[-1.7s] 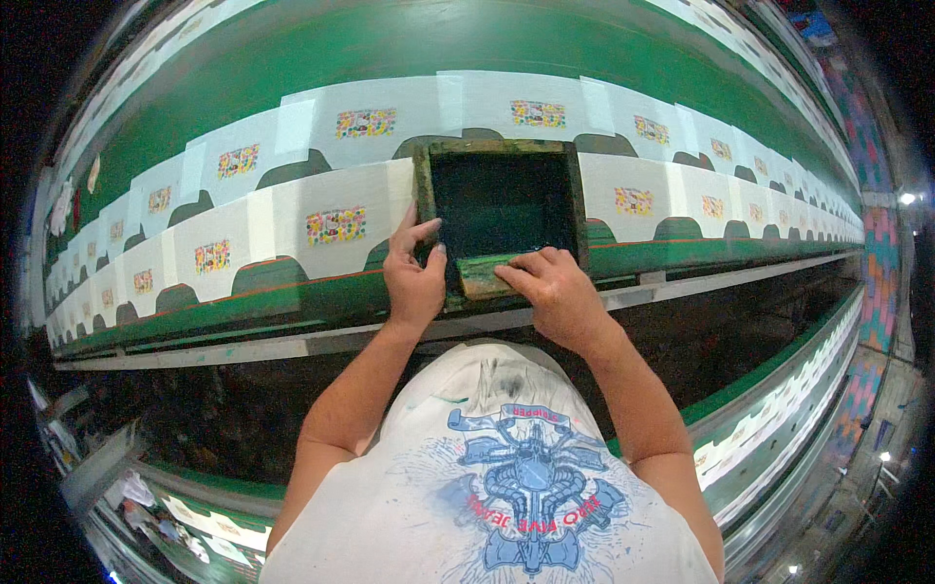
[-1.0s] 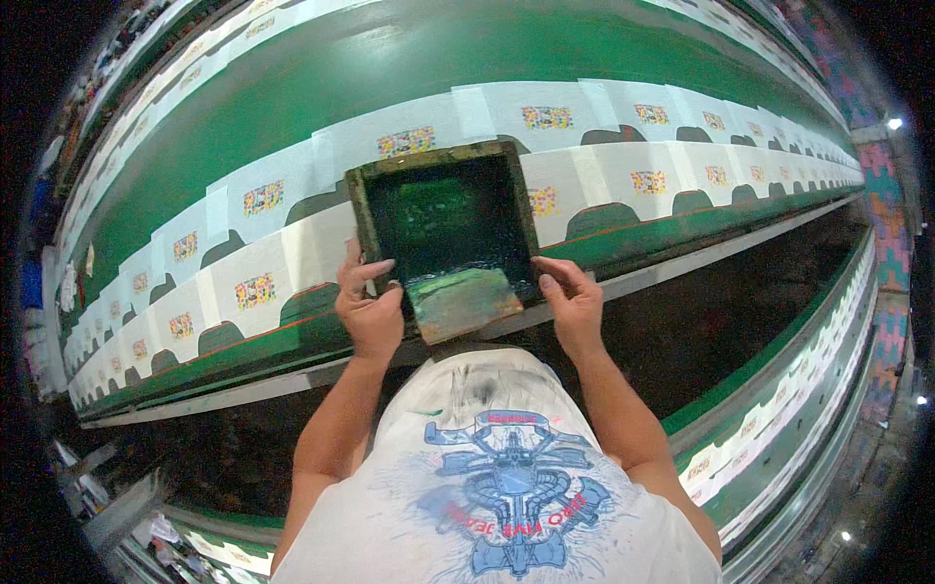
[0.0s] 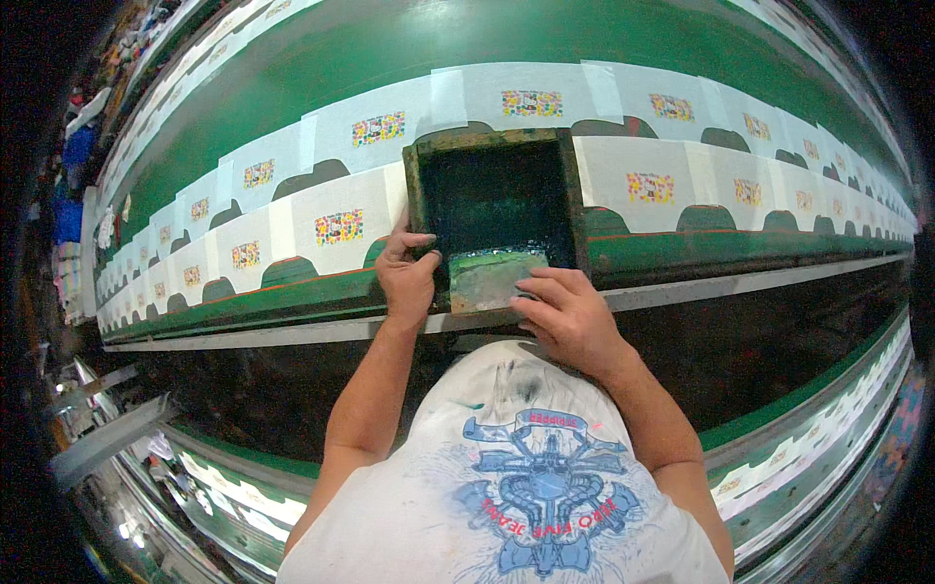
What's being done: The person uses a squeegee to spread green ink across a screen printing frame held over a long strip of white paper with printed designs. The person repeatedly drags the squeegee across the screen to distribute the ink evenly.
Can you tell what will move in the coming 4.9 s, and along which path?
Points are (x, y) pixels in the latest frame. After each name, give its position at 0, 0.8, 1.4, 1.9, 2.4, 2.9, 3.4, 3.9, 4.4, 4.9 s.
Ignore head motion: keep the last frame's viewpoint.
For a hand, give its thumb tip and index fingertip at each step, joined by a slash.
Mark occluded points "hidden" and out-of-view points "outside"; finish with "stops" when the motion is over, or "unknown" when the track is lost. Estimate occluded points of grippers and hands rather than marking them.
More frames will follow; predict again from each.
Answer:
wooden screen printing frame: (497, 220) (504, 217) (504, 215) (501, 216) (589, 206) (636, 205) (634, 206) (636, 207) (642, 207) (647, 210)
ink-stained wooden squeegee: (498, 282) (504, 232) (496, 216) (500, 276) (603, 267) (659, 260) (662, 257) (666, 250) (663, 235) (651, 172)
left hand: (436, 254)/(432, 242) (447, 251)/(447, 237) (449, 254)/(449, 240) (441, 258)/(444, 234) (529, 243)/(531, 230) (583, 240)/(585, 228) (581, 241)/(579, 231) (584, 243)/(585, 234) (585, 234)/(588, 222) (585, 235)/(589, 227)
right hand: (532, 321)/(518, 298) (537, 230)/(510, 217) (530, 227)/(496, 208) (531, 298)/(503, 273) (639, 295)/(629, 266) (691, 282)/(685, 261) (694, 282)/(684, 258) (690, 277)/(678, 250) (686, 239)/(669, 225) (677, 185)/(651, 166)

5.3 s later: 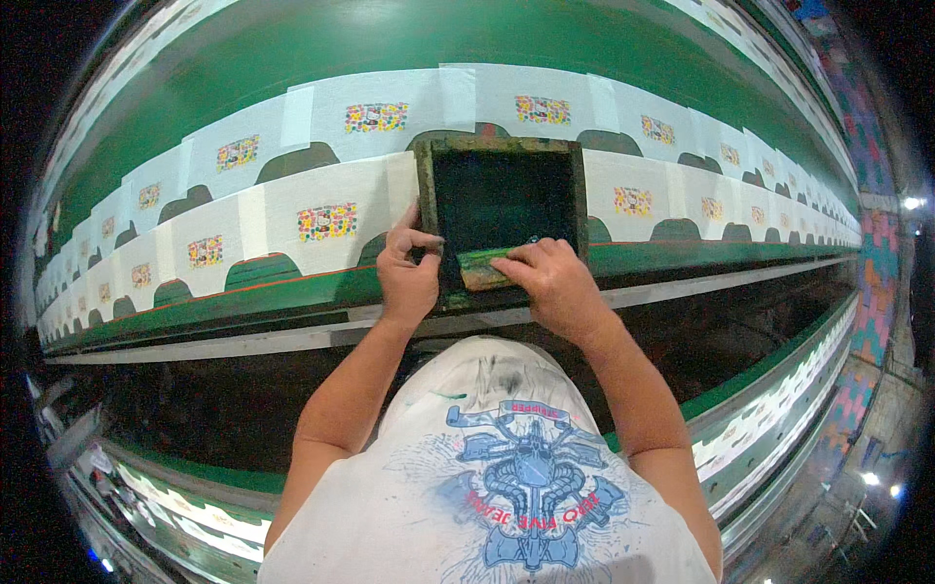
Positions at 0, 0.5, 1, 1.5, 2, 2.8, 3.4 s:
wooden screen printing frame: (501, 222) (508, 219) (577, 215) (639, 220) stops
ink-stained wooden squeegee: (500, 269) (506, 284) (557, 278) (624, 271) (654, 270) (649, 264) (640, 181)
left hand: (434, 251)/(436, 239) (431, 256)/(433, 230) (484, 246)/(490, 233) (562, 242)/(567, 229) (569, 241)/(572, 235) stops
right hand: (533, 283)/(500, 259) (587, 256)/(580, 269) (656, 231)/(653, 255) (698, 243)/(694, 245) (660, 298)/(666, 283) (649, 277)/(641, 260) (654, 189)/(635, 171)

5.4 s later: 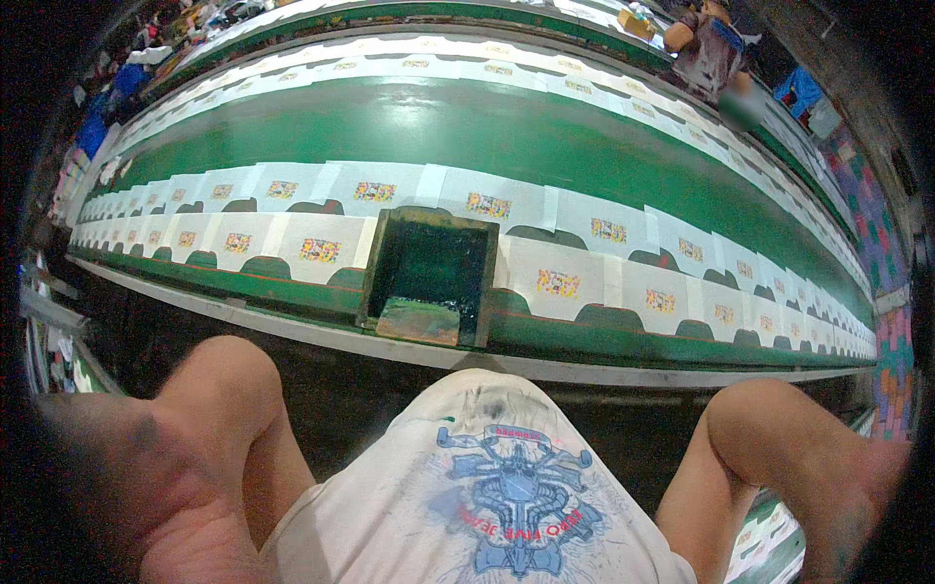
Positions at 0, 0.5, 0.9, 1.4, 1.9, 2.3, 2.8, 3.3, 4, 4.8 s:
wooden screen printing frame: (430, 277) (430, 277) (430, 277) (430, 277) (429, 278) (431, 277) (533, 290) (557, 296) stops
ink-stained wooden squeegee: (419, 320) (419, 320) (419, 320) (419, 320) (416, 321) (420, 327) (529, 333) (556, 335) (554, 331) (560, 269)

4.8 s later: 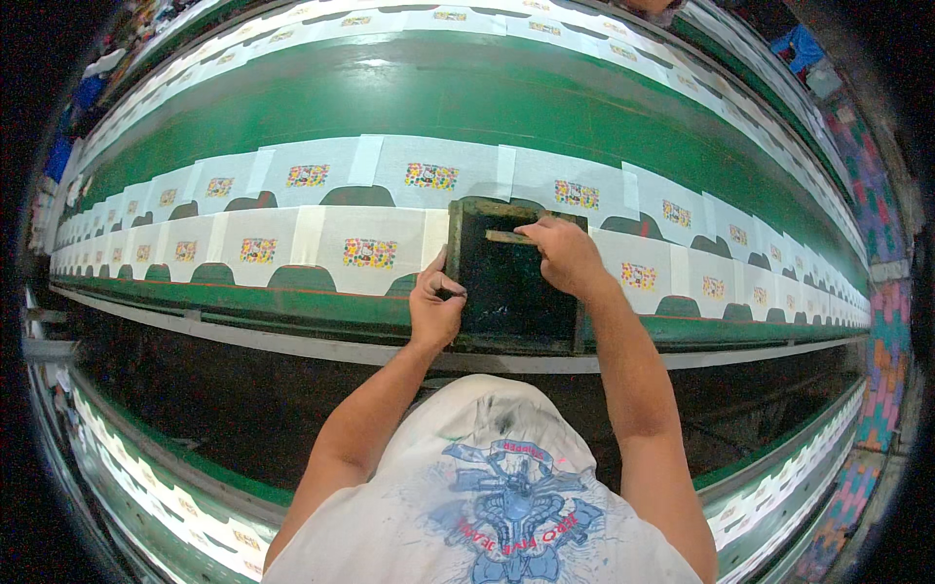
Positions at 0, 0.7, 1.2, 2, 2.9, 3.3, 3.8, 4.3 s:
wooden screen printing frame: (516, 277) (516, 273) (525, 269) (626, 282) stops
ink-stained wooden squeegee: (519, 238) (510, 320) (527, 329) (628, 330) (643, 323) (645, 312) (641, 262) (640, 325)
left hand: (460, 296)/(457, 295) (461, 292)/(465, 281) (464, 291)/(466, 281) (569, 299)/(570, 292) (578, 300)/(578, 297) (584, 302)/(583, 300) stops
right hand: (546, 250)/(523, 232) (532, 345)/(510, 315) (571, 337)/(579, 317) (668, 346)/(672, 331) (651, 344)/(645, 321) (663, 318)/(646, 304) (660, 276)/(642, 256) (647, 345)/(639, 321)

